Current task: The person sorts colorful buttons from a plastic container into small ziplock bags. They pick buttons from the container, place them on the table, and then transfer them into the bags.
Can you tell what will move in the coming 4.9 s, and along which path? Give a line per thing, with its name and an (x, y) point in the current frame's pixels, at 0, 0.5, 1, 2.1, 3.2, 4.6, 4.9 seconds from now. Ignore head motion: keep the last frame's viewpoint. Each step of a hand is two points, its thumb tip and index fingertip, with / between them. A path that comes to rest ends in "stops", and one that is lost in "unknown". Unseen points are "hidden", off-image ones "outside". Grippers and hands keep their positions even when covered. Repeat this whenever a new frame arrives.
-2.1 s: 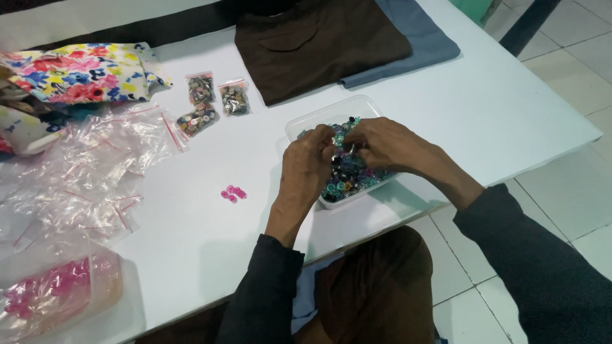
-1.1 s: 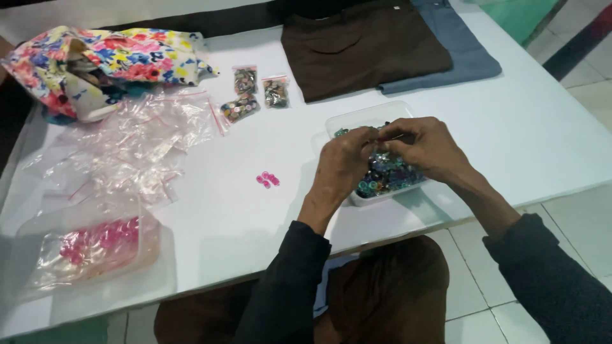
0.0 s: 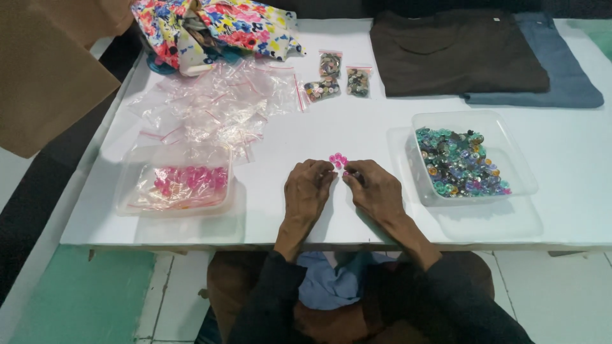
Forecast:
left hand: (333, 174)/(331, 170) (340, 170)/(331, 162) (350, 181)/(331, 157) (441, 176)/(457, 160) (381, 166)/(385, 162) (335, 172)/(339, 154) (334, 173)/(337, 155)
right hand: (345, 175)/(348, 166) (343, 172)/(349, 162) (357, 178)/(357, 166) (488, 158)/(481, 158) (382, 164)/(382, 155) (341, 174)/(343, 152) (342, 175)/(346, 148)

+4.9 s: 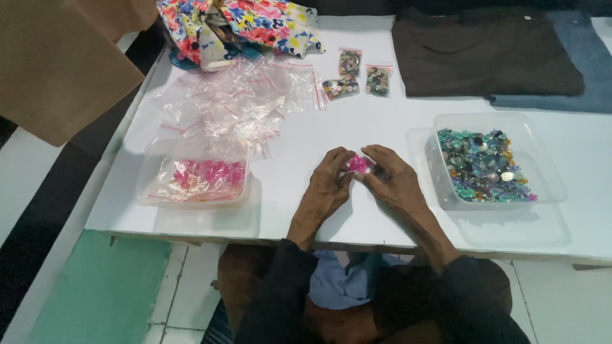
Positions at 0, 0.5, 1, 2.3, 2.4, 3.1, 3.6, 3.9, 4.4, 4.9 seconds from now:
small clear ziplock bag: hidden hidden hidden (358, 167) (354, 174) (382, 190) (397, 193) (398, 213) (396, 239) (402, 241)
left hand: (351, 174)/(355, 156) (278, 170)/(276, 149) (265, 164)/(258, 149) (349, 185)/(310, 177) (381, 201)/(362, 192) (376, 200)/(381, 193) (388, 204)/(395, 184) (383, 229)/(394, 220) (381, 258)/(395, 246) (397, 258)/(408, 240)
right hand: (359, 176)/(364, 149) (309, 160)/(307, 155) (262, 141)/(262, 136) (385, 173)/(385, 178) (381, 183)/(383, 184) (398, 210)/(402, 203) (425, 216)/(408, 203) (422, 236)/(405, 224) (430, 265)/(408, 247) (434, 262)/(412, 247)

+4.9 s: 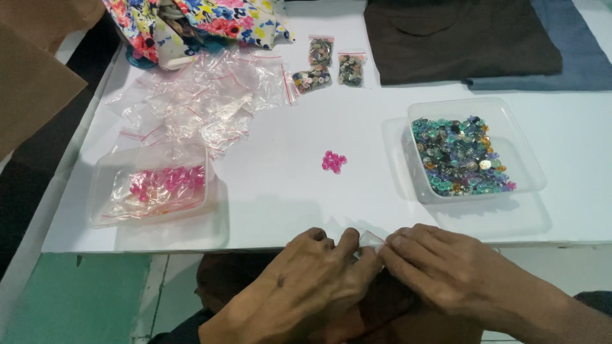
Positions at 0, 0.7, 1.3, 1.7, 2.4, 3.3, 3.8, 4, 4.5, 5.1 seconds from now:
small clear ziplock bag: (370, 245) (331, 211) (295, 171) (303, 162) (309, 155) (307, 156) (310, 162) stops
bunch of pink buttons: (334, 161) (334, 161) (334, 161) (334, 161) (334, 161) (334, 161) (319, 169) (312, 172) (304, 170) (310, 171)
left hand: (365, 264)/(376, 243) (315, 217)/(304, 226) (282, 172)/(289, 172) (286, 159)/(292, 158) (299, 153)/(300, 150) (298, 153)/(294, 150) (307, 153)/(305, 151) (306, 156)/(303, 154) (293, 156)/(292, 153) (301, 156)/(299, 154)
right hand: (404, 264)/(381, 250) (371, 236)/(349, 194) (344, 161)/(337, 153) (348, 164)/(336, 158) (336, 137)/(332, 126) (344, 163)/(341, 157) (316, 143)/(313, 128) (320, 145)/(316, 131) (327, 168)/(323, 163) (309, 137)/(307, 124)

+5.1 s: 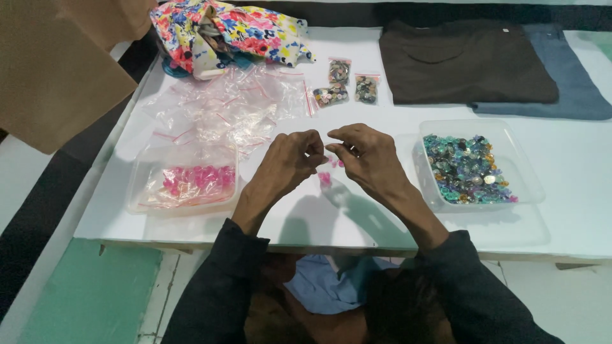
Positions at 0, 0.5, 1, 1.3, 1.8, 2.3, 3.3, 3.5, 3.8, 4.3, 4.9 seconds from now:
small clear ziplock bag: (326, 167) (320, 166) (320, 164) (323, 165) (328, 167) (331, 177) (306, 169) (269, 157) (194, 149) (188, 169) (193, 174)
bunch of pink buttons: (325, 178) (318, 175) (317, 174) (321, 175) (327, 177) (333, 189) (323, 175) (295, 146) (219, 143) (213, 163) (211, 174)
left hand: (322, 161)/(321, 159) (312, 160)/(311, 157) (311, 159)/(312, 157) (316, 162)/(316, 156) (324, 160)/(323, 159) (335, 170)/(329, 146) (286, 162)/(287, 165) (246, 167)/(230, 160) (205, 185)/(180, 177) (242, 208)/(220, 194) (232, 209)/(225, 194)
right hand: (331, 144)/(330, 133) (339, 164)/(337, 159) (353, 148)/(352, 142) (328, 146)/(322, 136) (333, 164)/(336, 133) (344, 170)/(340, 157) (316, 180)/(313, 175) (285, 157)/(288, 143) (211, 141)/(211, 133) (210, 158)/(206, 155) (224, 181)/(225, 179)

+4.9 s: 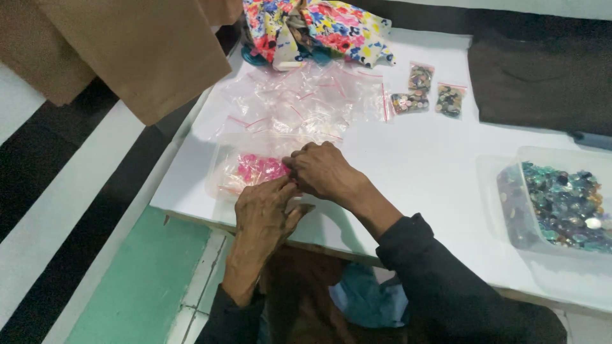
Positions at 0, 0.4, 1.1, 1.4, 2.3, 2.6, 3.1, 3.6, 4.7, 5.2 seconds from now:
left hand: (304, 208)/(300, 191) (303, 207)/(300, 192) (340, 198)/(336, 169) (478, 209)/(484, 198) (530, 224)/(530, 221) (537, 212)/(536, 210) (544, 212)/(546, 209) (553, 213)/(550, 214) (557, 217)/(565, 209) (568, 208)/(575, 192)
right hand: (296, 178)/(296, 175) (294, 176)/(295, 172) (363, 159)/(360, 152) (548, 182)/(534, 171) (594, 237)/(570, 235) (588, 218)/(564, 215) (578, 224)/(567, 220) (566, 223)/(573, 225) (575, 211)/(555, 213) (601, 200)/(569, 196)

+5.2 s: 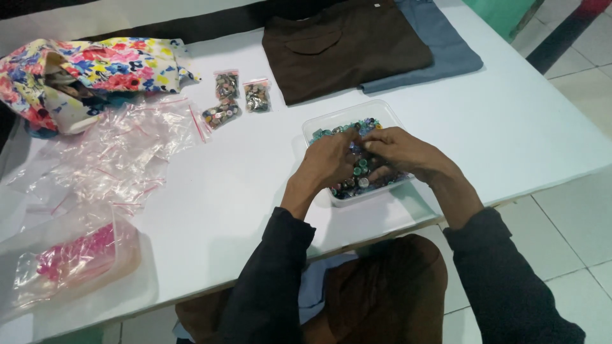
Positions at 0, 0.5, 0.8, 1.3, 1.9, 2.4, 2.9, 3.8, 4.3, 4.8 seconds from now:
left hand: (352, 159)/(356, 141) (352, 153)/(358, 138) (345, 148)/(352, 139) (323, 154)/(335, 124) (334, 166)/(339, 163) (331, 160)/(327, 164) (325, 128)/(334, 117) (338, 138)/(342, 120) (328, 144)/(334, 134) (319, 139)/(319, 133)
right hand: (365, 144)/(352, 148) (367, 141)/(362, 130) (363, 150)/(353, 135) (341, 188)/(336, 184) (360, 157)/(353, 149) (362, 174)/(365, 175) (344, 174)/(346, 172) (351, 142)/(348, 135) (347, 151)/(341, 147) (345, 186)/(343, 172)

